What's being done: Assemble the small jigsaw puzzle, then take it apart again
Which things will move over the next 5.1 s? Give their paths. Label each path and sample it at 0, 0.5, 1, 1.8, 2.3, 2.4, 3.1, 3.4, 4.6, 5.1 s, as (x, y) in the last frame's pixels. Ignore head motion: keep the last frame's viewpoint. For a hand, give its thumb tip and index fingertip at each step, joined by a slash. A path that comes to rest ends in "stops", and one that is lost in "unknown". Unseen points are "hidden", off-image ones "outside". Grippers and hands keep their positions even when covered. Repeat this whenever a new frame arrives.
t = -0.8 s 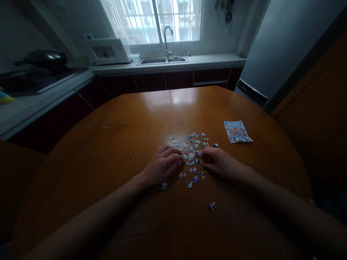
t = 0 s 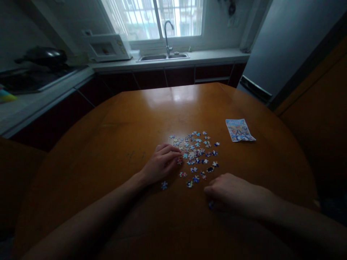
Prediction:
left hand: (178, 159)/(184, 157) (184, 170)/(192, 158) (187, 170)/(196, 158) (179, 175)/(189, 171) (178, 171)/(186, 171) (178, 170)/(186, 171) (179, 168)/(185, 170) (180, 168)/(186, 170) (182, 166)/(183, 168) (176, 168)/(175, 169)
right hand: (217, 205)/(216, 206) (201, 158)/(194, 155) (206, 161)/(199, 161) (209, 153)/(205, 155) (205, 160)/(199, 151) (206, 158)/(201, 149) (203, 158)/(199, 157) (201, 156)/(202, 158) (198, 170)/(197, 175) (214, 154)/(213, 155)

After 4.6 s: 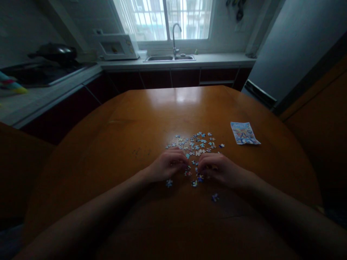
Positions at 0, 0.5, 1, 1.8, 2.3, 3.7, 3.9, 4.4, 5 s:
left hand: (187, 165)/(187, 167) (180, 167)/(179, 168) (186, 157)/(186, 158) (197, 155)/(197, 156) (181, 152)/(180, 157) (177, 191)/(186, 165) (181, 199)/(187, 162) (195, 177)/(195, 144) (182, 149)/(177, 130)
right hand: (203, 170)/(202, 174) (218, 155)/(217, 156) (205, 151)/(205, 155) (207, 164)/(206, 162) (206, 164)/(205, 162) (215, 190)/(205, 165) (206, 205)/(196, 171) (198, 173)/(195, 147) (212, 149)/(213, 133)

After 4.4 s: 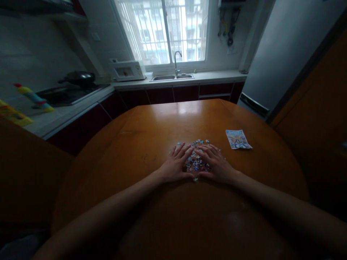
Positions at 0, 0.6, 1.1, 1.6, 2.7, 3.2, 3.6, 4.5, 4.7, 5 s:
pile of small jigsaw pieces: (195, 159) (196, 156) (197, 156) (197, 158) (199, 177) (196, 195) (199, 194) stops
left hand: (195, 180)/(195, 150) (184, 155)/(179, 138) (188, 155)/(188, 145) (192, 148)/(195, 143) (195, 177)/(200, 163) (187, 178)/(195, 167) (183, 149)/(183, 149) (186, 158)/(186, 156) stops
right hand: (198, 175)/(194, 152) (210, 154)/(211, 140) (207, 146)/(206, 139) (199, 143)/(196, 139) (203, 172)/(195, 161) (210, 178)/(199, 169) (202, 144)/(198, 144) (205, 147)/(201, 148) stops

